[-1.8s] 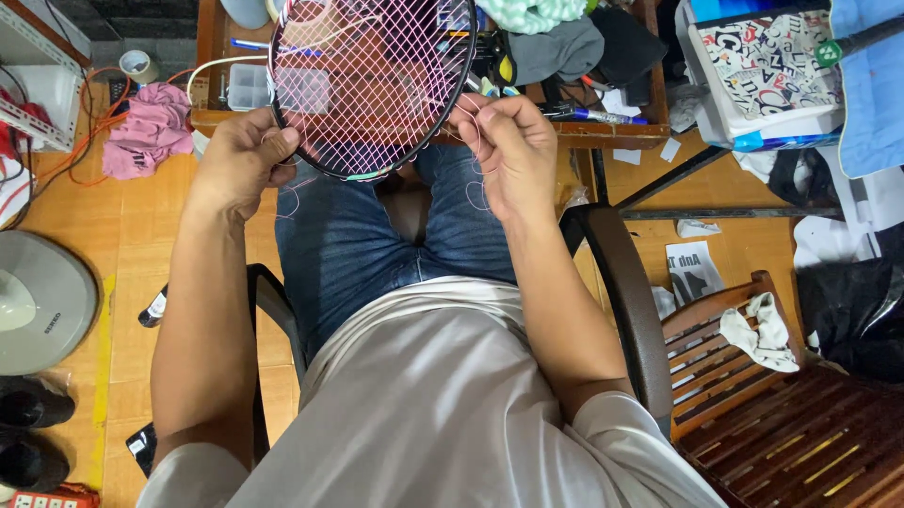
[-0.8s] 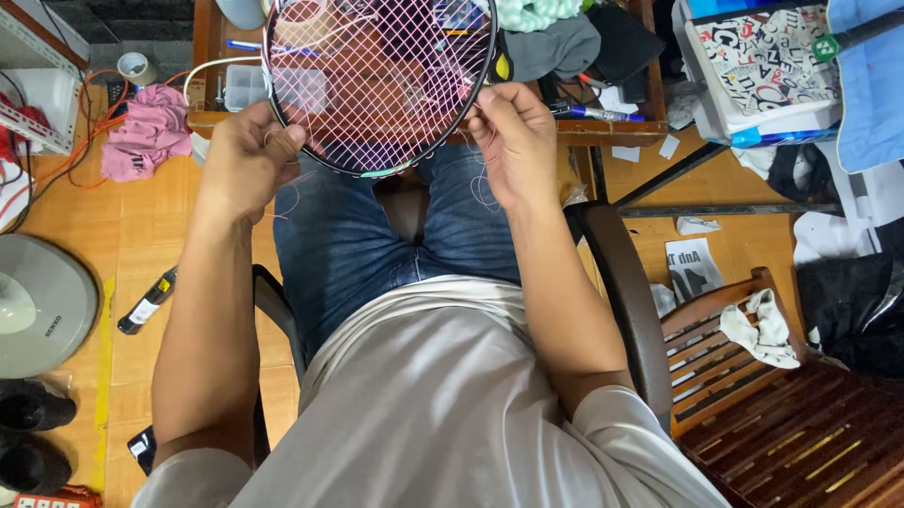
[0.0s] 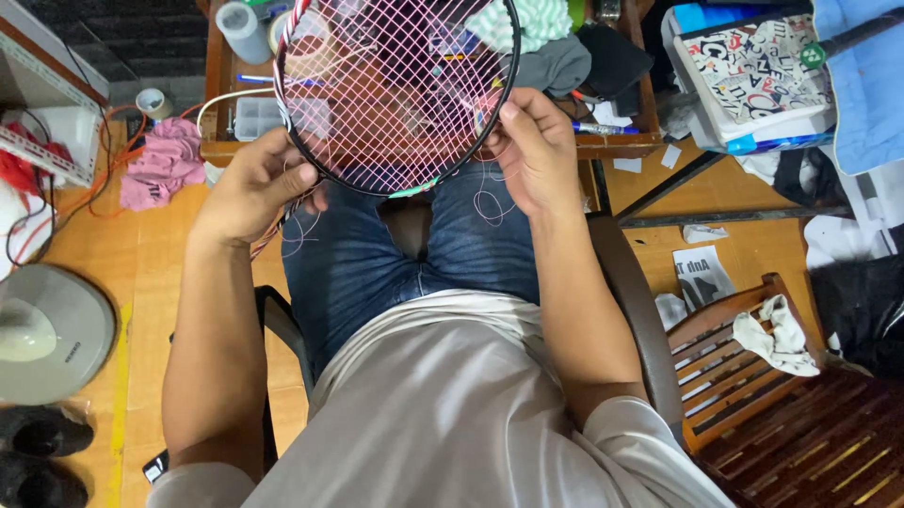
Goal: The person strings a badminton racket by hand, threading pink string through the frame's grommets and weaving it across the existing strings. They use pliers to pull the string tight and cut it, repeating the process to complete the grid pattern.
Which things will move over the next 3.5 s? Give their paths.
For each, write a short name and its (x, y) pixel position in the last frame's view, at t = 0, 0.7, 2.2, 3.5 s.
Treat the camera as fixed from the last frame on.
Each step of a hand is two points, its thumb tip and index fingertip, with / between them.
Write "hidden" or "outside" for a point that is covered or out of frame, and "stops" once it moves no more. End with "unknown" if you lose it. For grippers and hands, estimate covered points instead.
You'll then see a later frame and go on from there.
left hand: (315, 169)/(322, 151) (333, 159)/(334, 153) (336, 151)/(331, 147) (331, 151)/(330, 150)

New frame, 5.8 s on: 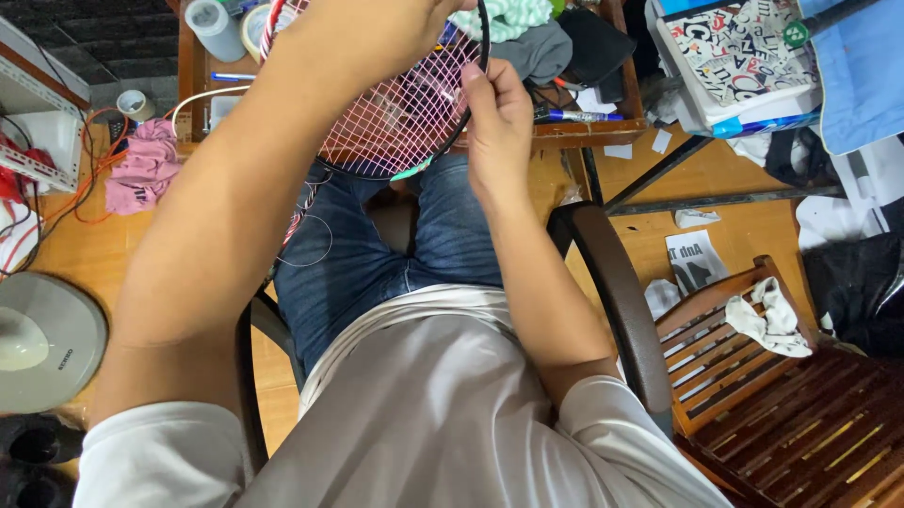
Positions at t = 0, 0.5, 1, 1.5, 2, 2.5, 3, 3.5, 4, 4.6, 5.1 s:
badminton racket: (379, 92) (384, 94) (382, 96) (379, 112) (388, 127) (391, 145) (384, 146) (401, 151) (412, 157) (410, 179) (408, 190)
pink racket string: (463, 106) (480, 92) (462, 118) (463, 120) (478, 173) (482, 190) (486, 188) (488, 176) (496, 209) (488, 211) (492, 218)
right hand: (473, 71)/(467, 83) (468, 59)/(472, 59) (478, 64)/(473, 56) (478, 65)/(466, 62) (479, 66)/(487, 73) (475, 86)/(470, 84) (478, 94)/(476, 92) (476, 92)/(474, 98) (470, 95)/(469, 97) (472, 110)/(466, 106) (466, 125)/(463, 123)

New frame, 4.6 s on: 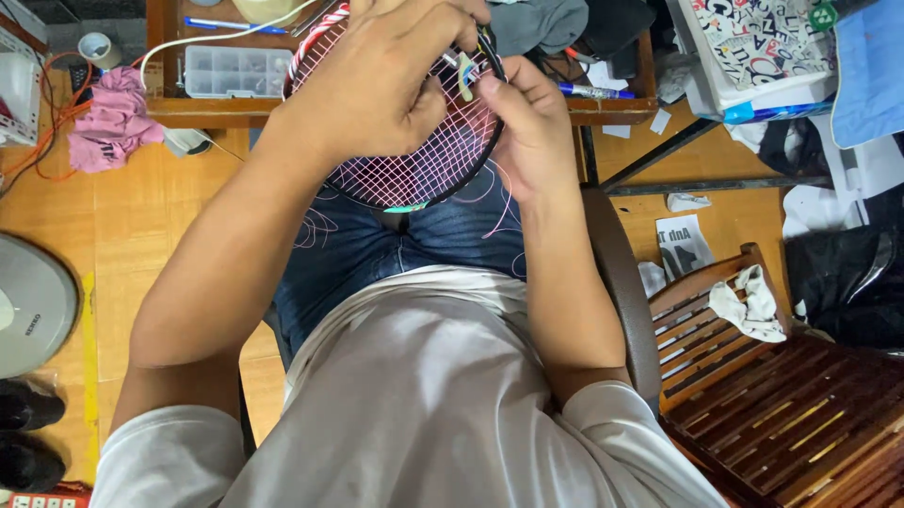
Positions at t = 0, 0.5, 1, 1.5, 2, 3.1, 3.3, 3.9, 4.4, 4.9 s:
badminton racket: (417, 152) (413, 164) (416, 160) (416, 171) (412, 175) (416, 178) (412, 175) (404, 175) (399, 172) (396, 176)
pink racket string: (497, 190) (500, 198) (504, 200) (501, 216) (503, 217) (494, 225) (488, 224) (490, 230) stops
left hand: (415, 88)/(450, 51) (451, 108)/(455, 92) (449, 93)/(436, 83) (437, 113)/(447, 79) (441, 107)/(429, 92) (436, 120)/(430, 88) (435, 106)/(423, 93) (407, 120)/(398, 91) (391, 93)/(379, 88) (380, 107)/(379, 87)
right hand: (487, 79)/(481, 73) (478, 95)/(475, 92) (475, 96)/(475, 100) (477, 98)/(476, 95) (471, 100)/(474, 104) (463, 97)/(461, 95) (455, 102)/(453, 98) (440, 101)/(439, 98) (418, 96)/(422, 96) (418, 98)/(418, 93)

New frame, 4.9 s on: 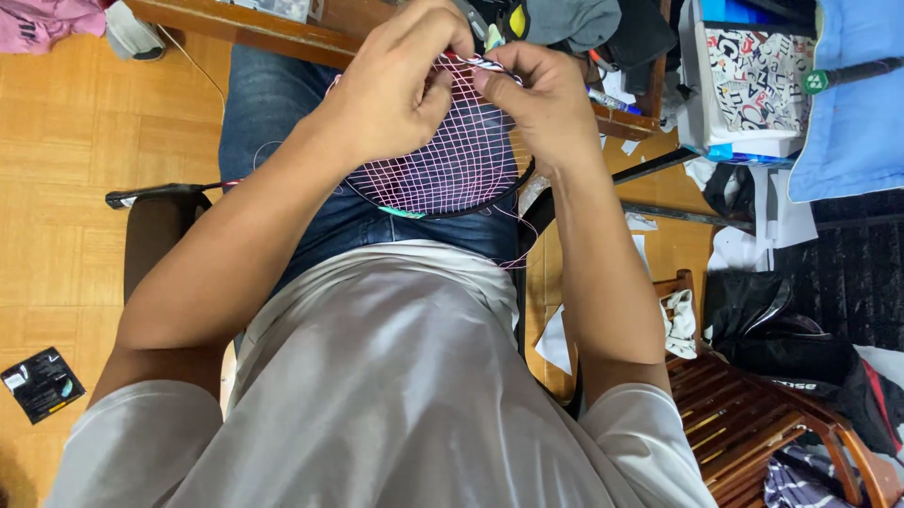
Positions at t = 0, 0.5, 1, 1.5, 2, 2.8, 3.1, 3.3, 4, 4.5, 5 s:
pink racket string: (525, 229) (524, 225) (476, 84) (467, 109) (465, 122) (467, 118) (467, 119) (467, 118) (466, 117) (467, 117) (475, 123)
left hand: (442, 76)/(454, 56) (455, 58)/(451, 51) (463, 69)/(461, 64) (445, 79)/(462, 64) (453, 87)/(467, 76) (459, 92)/(468, 65) (459, 94)/(470, 68) (458, 93)/(469, 68) (457, 91)/(467, 74) (459, 104)/(465, 100) (446, 83)/(449, 88)
right hand: (476, 77)/(476, 71) (485, 72)/(493, 64) (474, 85)/(482, 79) (467, 125)/(465, 136) (476, 122)/(465, 134) (473, 120)/(465, 132) (473, 120)/(467, 129) (470, 124)/(469, 135) (469, 123)/(467, 134) (469, 119)/(465, 134) (485, 125)/(491, 121)

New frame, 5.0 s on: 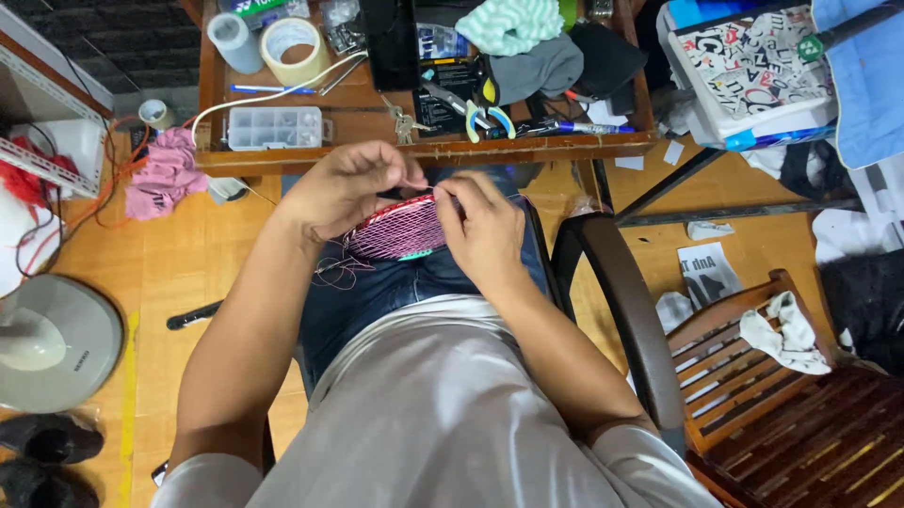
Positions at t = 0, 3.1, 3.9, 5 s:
badminton racket: (403, 226) (452, 157) (466, 165) (444, 156)
pink racket string: (431, 192) (474, 159) (486, 168) (492, 163)
left hand: (396, 170)/(402, 171) (461, 125)/(470, 94) (454, 225)/(448, 191) (371, 194)/(364, 193)
right hand: (439, 191)/(444, 186) (534, 125)/(521, 142) (551, 140)/(538, 163) (540, 132)/(523, 149)

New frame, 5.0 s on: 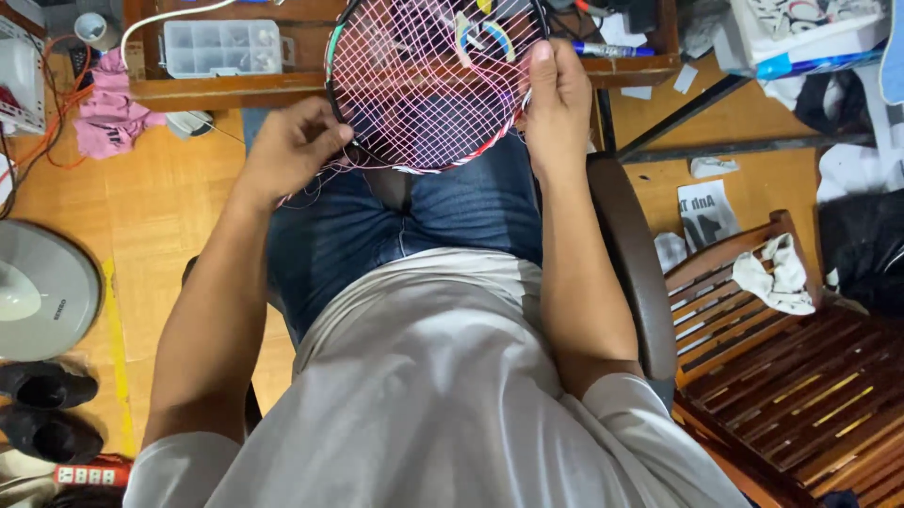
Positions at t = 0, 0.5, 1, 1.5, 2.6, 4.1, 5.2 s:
badminton racket: (431, 78) (396, 44) (373, 35) (306, 31) (316, 43) (330, 54) (346, 52)
pink racket string: (487, 87) (485, 129) (513, 73) (517, 127) (438, 100) (445, 118) (456, 119)
left hand: (348, 125)/(341, 124) (337, 112)/(341, 116) (317, 102)/(322, 116) (255, 110)/(263, 127) (255, 105)/(266, 125) (266, 106)/(275, 126) (282, 111)/(290, 130)
right hand: (546, 48)/(524, 70) (516, 76)/(516, 107) (564, 60)/(547, 50) (653, 25)/(649, 24) (445, 34)/(439, 40) (448, 42)/(442, 40) (466, 40)/(449, 44)

